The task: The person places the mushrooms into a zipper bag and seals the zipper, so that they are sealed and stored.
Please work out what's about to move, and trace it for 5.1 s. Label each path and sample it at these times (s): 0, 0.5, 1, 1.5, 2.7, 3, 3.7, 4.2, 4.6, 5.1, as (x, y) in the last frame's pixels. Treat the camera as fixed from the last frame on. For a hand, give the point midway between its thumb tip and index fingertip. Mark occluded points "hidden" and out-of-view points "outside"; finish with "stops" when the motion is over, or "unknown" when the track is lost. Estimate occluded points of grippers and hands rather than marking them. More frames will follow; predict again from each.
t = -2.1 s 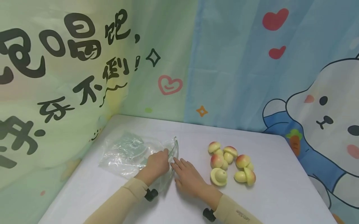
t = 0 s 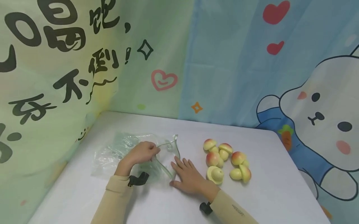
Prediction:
yellow and red toy mushroom: (215, 175) (215, 175) (215, 175) (215, 175) (205, 171) (195, 163) (174, 155) (169, 158) (165, 156) (166, 157)
right hand: (175, 170) (176, 165) (191, 160) (218, 165) (207, 168) (197, 161) (177, 154) (171, 157) (168, 156) (171, 155)

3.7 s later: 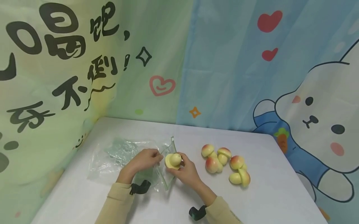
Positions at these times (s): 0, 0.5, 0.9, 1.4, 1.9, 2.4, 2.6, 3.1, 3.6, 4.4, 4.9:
yellow and red toy mushroom: (174, 161) (169, 164) (165, 162) (165, 162) stops
yellow and red toy mushroom: (214, 165) (214, 165) (214, 165) (214, 165) (214, 165) (214, 165) (214, 164) (212, 165) (210, 166) (206, 166) (193, 163)
right hand: (176, 160) (171, 162) (168, 161) (171, 160) (191, 159) (213, 159) (219, 163) (216, 162) (213, 163) (208, 161) (196, 160)

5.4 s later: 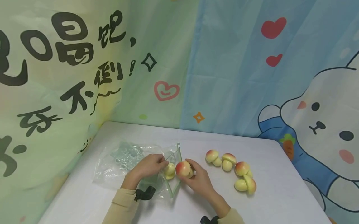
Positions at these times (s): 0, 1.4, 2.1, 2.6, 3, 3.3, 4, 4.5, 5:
yellow and red toy mushroom: (184, 169) (172, 169) (169, 170) stops
right hand: (187, 167) (175, 167) (173, 167) (194, 166) (215, 165) (229, 167) (249, 178) (248, 183) (245, 186)

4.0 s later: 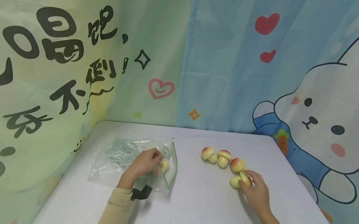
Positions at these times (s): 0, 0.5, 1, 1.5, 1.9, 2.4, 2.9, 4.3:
yellow and red toy mushroom: (241, 181) (240, 183) (238, 185) (226, 180) (213, 176) (193, 171) (180, 166) (165, 167)
right hand: (244, 174) (243, 178) (241, 182) (229, 176) (217, 173) (199, 168) (185, 164) (170, 164)

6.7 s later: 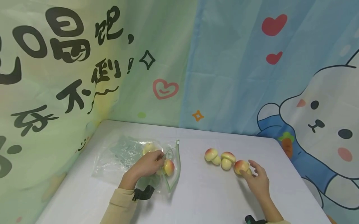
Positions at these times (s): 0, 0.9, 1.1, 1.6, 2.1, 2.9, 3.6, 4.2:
yellow and red toy mushroom: (242, 167) (241, 167) (242, 168) (236, 175) (222, 176) (195, 169) (176, 164) (171, 165)
right hand: (248, 164) (245, 164) (245, 165) (237, 169) (225, 171) (200, 166) (182, 161) (177, 162)

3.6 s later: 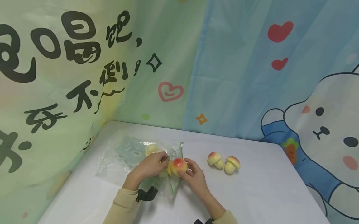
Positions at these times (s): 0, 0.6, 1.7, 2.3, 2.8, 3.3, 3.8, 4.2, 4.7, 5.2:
yellow and red toy mushroom: (179, 166) (175, 166) (173, 163) stops
yellow and red toy mushroom: (232, 164) (232, 164) (232, 164) (232, 164) (232, 164) (232, 164) (232, 164) (236, 167) (233, 167) (210, 170)
right hand: (185, 163) (180, 164) (193, 167) (228, 160) (241, 161) (236, 161) (236, 161) (239, 164) (236, 165) (214, 168)

